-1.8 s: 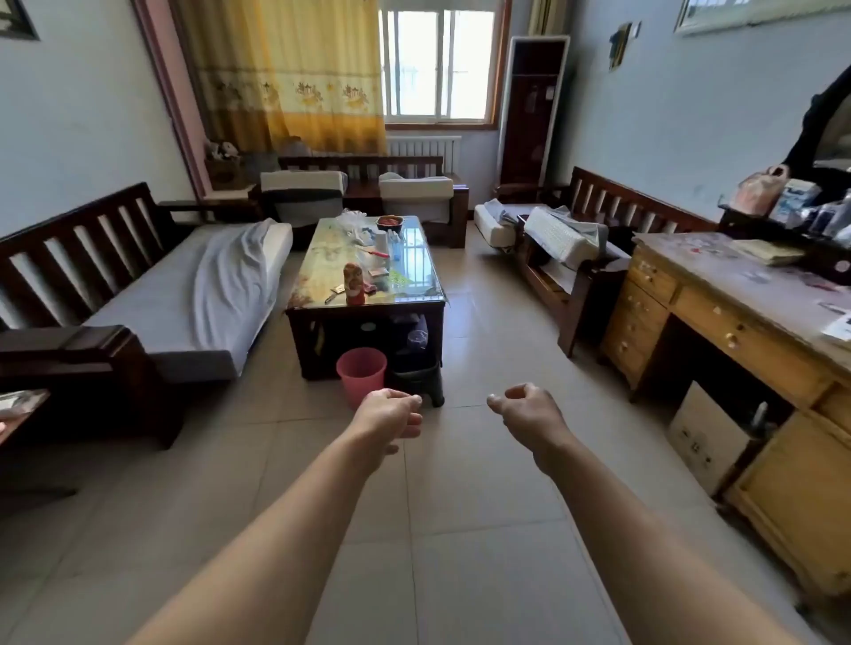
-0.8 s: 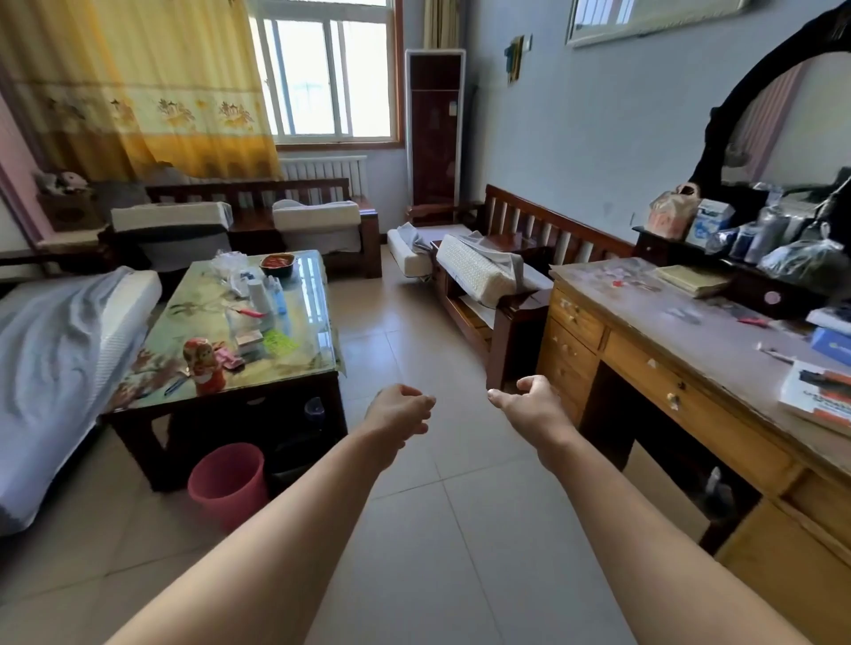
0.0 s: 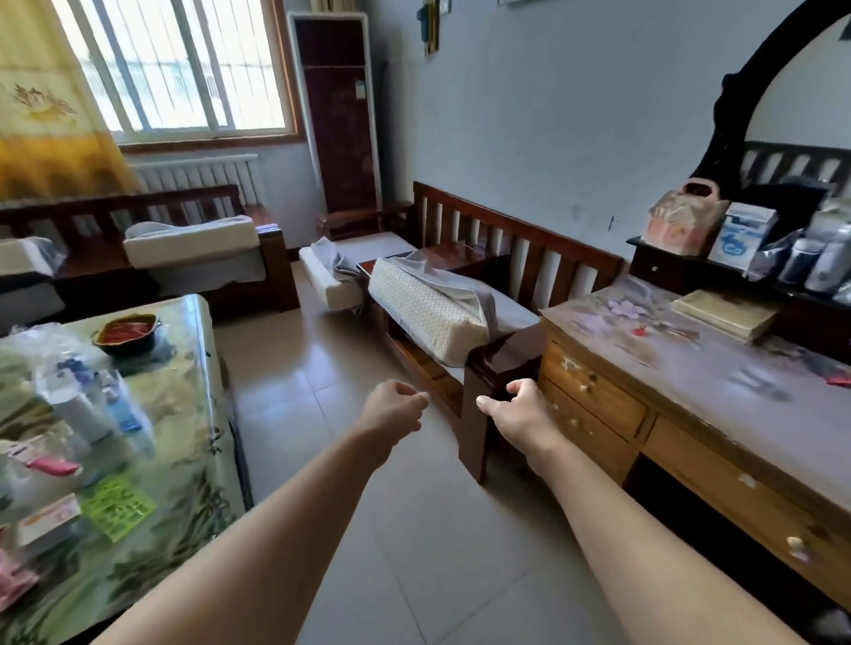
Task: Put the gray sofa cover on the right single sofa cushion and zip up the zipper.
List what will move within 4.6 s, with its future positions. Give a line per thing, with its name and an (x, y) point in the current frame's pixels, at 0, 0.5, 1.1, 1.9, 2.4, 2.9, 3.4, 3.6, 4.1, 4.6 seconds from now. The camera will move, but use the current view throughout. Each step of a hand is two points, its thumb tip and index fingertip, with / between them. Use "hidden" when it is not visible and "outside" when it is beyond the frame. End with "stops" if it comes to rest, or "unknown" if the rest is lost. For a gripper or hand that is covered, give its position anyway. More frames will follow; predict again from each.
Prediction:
cream woven sofa cushion: (432, 311) (432, 311) (432, 311) (423, 300) (414, 306) (415, 311) (417, 313) (422, 319) (430, 309) (457, 267)
gray zippered cushion cover: (465, 295) (465, 295) (465, 295) (457, 287) (450, 295) (450, 300) (451, 304) (456, 304) (465, 292) (494, 252)
left hand: (424, 390)/(426, 398) (409, 297)/(406, 300) (439, 284)/(437, 282) (454, 294)/(462, 292) (436, 319)/(437, 308) (433, 334)/(441, 318) (411, 337)/(429, 320) (410, 343)/(426, 325) (415, 322)/(430, 307) (446, 278)/(466, 258)
right hand: (478, 393)/(506, 383) (445, 300)/(466, 301) (459, 290)/(473, 292) (473, 288)/(474, 293) (441, 320)/(451, 317) (444, 346)/(456, 331) (429, 335)/(435, 325) (426, 338)/(430, 325) (434, 321)/(436, 309) (467, 288)/(472, 257)

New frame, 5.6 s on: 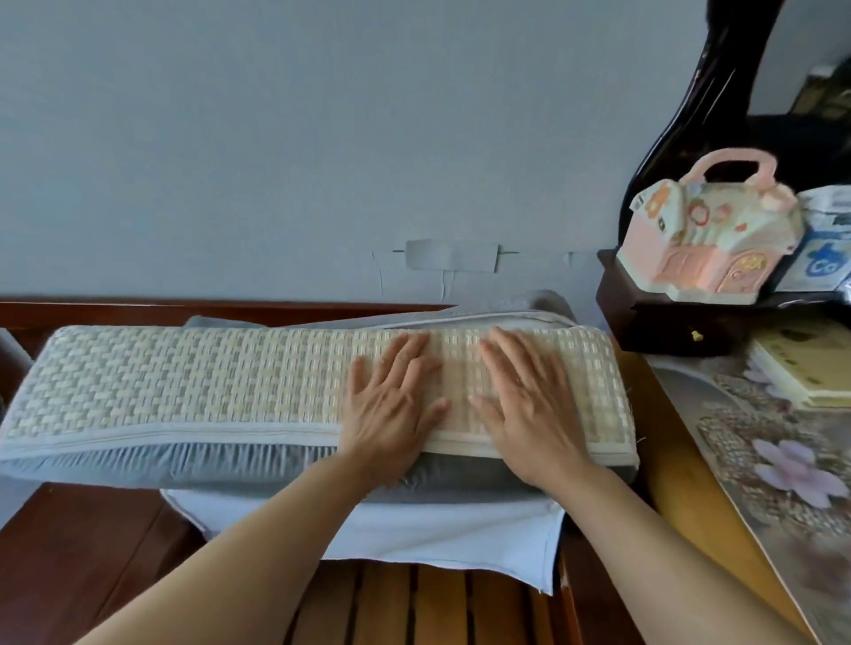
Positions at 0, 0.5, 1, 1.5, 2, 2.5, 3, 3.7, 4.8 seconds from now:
cream woven sofa cushion: (316, 406) (359, 351) (375, 334) (411, 333) (424, 301) (379, 327) (351, 326) (340, 331) (249, 360)
gray zippered cushion cover: (386, 529) (445, 291) (458, 270) (456, 270) (557, 276) (496, 256) (477, 256) (439, 251) (340, 276)
left hand: (449, 394)/(435, 348) (475, 296)/(473, 311) (500, 271)/(483, 285) (540, 278)/(520, 275) (525, 272)/(517, 276) (495, 294)/(485, 295) (495, 299)/(482, 302) (345, 251)/(342, 258) (234, 257)/(229, 268)
right hand: (470, 391)/(480, 337) (505, 296)/(509, 295) (517, 269)/(528, 289) (535, 261)/(562, 277) (537, 313)/(562, 307) (549, 299)/(544, 287) (534, 302)/(538, 310) (396, 252)/(404, 272) (238, 266)/(244, 265)

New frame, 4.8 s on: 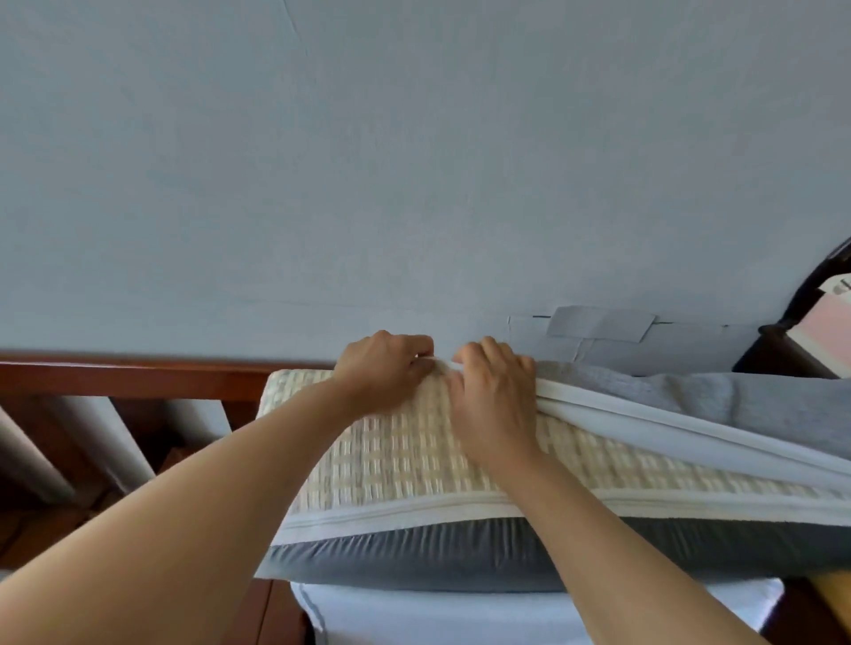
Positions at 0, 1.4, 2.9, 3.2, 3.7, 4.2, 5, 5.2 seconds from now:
cream woven sofa cushion: (492, 512) (360, 502) (365, 558) (432, 562) (570, 520) (599, 510) (670, 511) (718, 496)
gray zippered cushion cover: (638, 406) (469, 371) (407, 423) (456, 425) (565, 389) (588, 386) (636, 386) (673, 384)
left hand: (430, 351)/(423, 366) (331, 354)/(308, 375) (281, 476)/(282, 457) (273, 483)/(279, 466) (304, 466)/(315, 448) (518, 435)/(530, 432) (723, 469)/(710, 419) (810, 451)/(790, 404)
right hand: (450, 369)/(455, 366) (351, 353)/(389, 374) (336, 401)/(363, 443) (324, 461)/(370, 453) (502, 424)/(514, 439) (638, 421)/(647, 419) (789, 418)/(802, 422) outside

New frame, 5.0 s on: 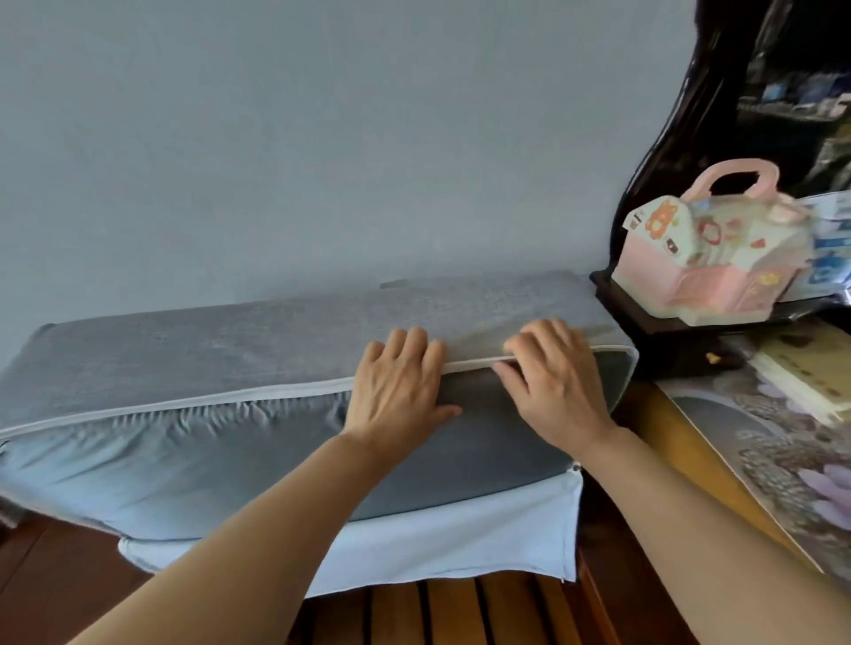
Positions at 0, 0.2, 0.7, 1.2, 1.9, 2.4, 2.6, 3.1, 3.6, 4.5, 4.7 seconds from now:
cream woven sofa cushion: (293, 459) (356, 437) (393, 449) (351, 465) (409, 460) (423, 458) (377, 448) stops
gray zippered cushion cover: (319, 343) (362, 336) (414, 346) (377, 346) (415, 346) (459, 351) (459, 351) (452, 564) (462, 593) (556, 560) (563, 537)
left hand: (453, 414)/(429, 366) (551, 384)/(522, 340) (558, 393)/(535, 385) (491, 374)/(502, 366) (554, 412)/(563, 356) (526, 475)/(572, 422) (532, 508)/(565, 460) (527, 523)/(554, 481) (557, 524)/(563, 492) (595, 395)/(592, 397) (616, 376)/(610, 381)
right hand: (501, 354)/(519, 356) (592, 330)/(597, 337) (611, 359)/(604, 377) (595, 372)/(599, 366) (597, 398)/(622, 335) (606, 469)/(605, 417) (587, 495)/(586, 453) (561, 492)/(560, 489) (587, 492)/(578, 500) (639, 413)/(627, 402) (617, 413)/(620, 388)

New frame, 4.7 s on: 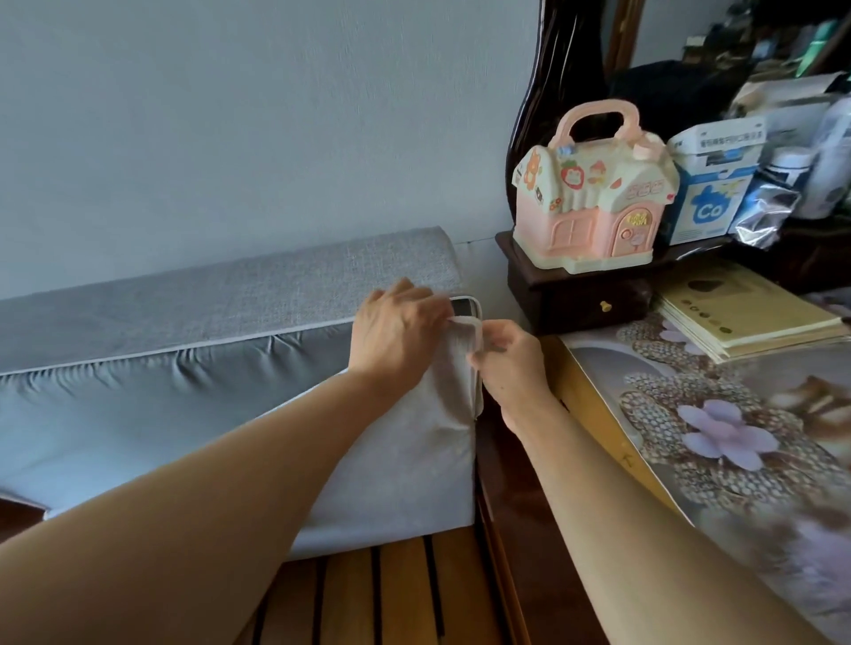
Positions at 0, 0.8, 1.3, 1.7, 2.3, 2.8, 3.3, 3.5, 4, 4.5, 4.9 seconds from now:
gray zippered cushion cover: (372, 465) (386, 445) (390, 454) (393, 460) (385, 462) (389, 468) (389, 455) (386, 445) (329, 427) (190, 426) (168, 410)
left hand: (441, 315)/(441, 322) (456, 299)/(455, 286) (462, 300)/(461, 289) (464, 300)/(462, 291) (468, 307)/(464, 294) (468, 310)/(465, 304) (472, 316)/(477, 305) (460, 328)/(470, 302) (367, 348)/(379, 314) (237, 376)/(260, 344) (149, 384)/(173, 351)
right hand: (467, 355)/(469, 332) (476, 333)/(482, 318) (479, 383)/(480, 357) (480, 424)/(483, 398) (473, 433)/(473, 426) (487, 424)/(482, 427) (497, 331)/(487, 346) (491, 306)/(480, 328) (427, 299)/(429, 324) (361, 339)/(354, 286) (360, 354)/(343, 300)

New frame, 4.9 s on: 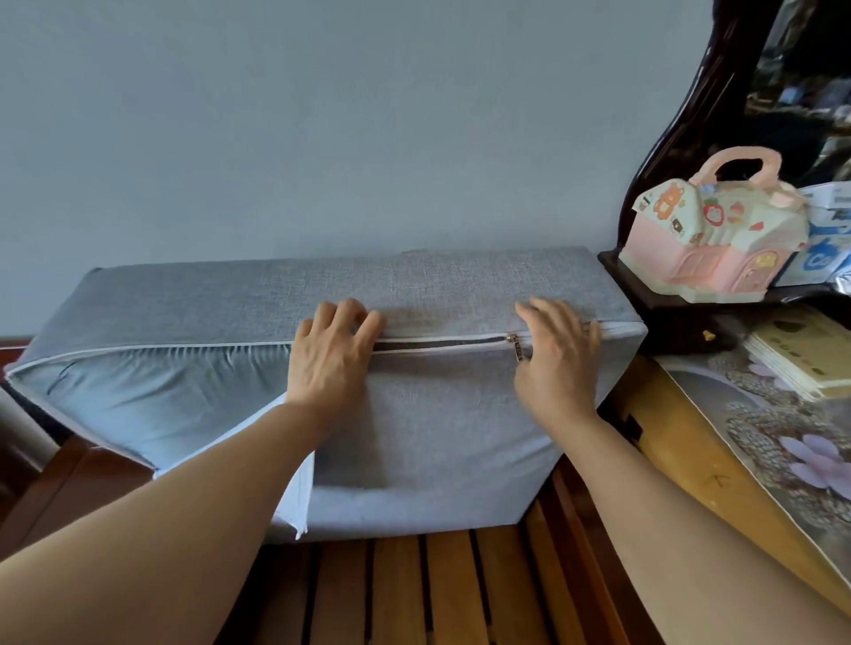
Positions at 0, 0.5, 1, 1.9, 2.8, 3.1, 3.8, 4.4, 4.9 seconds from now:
gray zippered cushion cover: (386, 392) (363, 383) (350, 378) (324, 389) (258, 387) (194, 397) (175, 400) (182, 408) (214, 408)
left hand: (340, 363)/(363, 335) (319, 344)/(325, 341) (274, 366)/(276, 343) (219, 372)/(240, 338) (62, 389)/(38, 361) (46, 383)/(18, 358) (40, 373)/(27, 365) (27, 375)/(16, 373) (30, 373)/(18, 372)
right hand: (531, 358)/(520, 306) (506, 352)/(520, 314) (493, 344)/(518, 336) (277, 345)/(284, 353) (188, 372)/(189, 342) (153, 370)/(142, 347) (130, 371)/(121, 353) (170, 366)/(184, 342) (276, 358)/(288, 369)

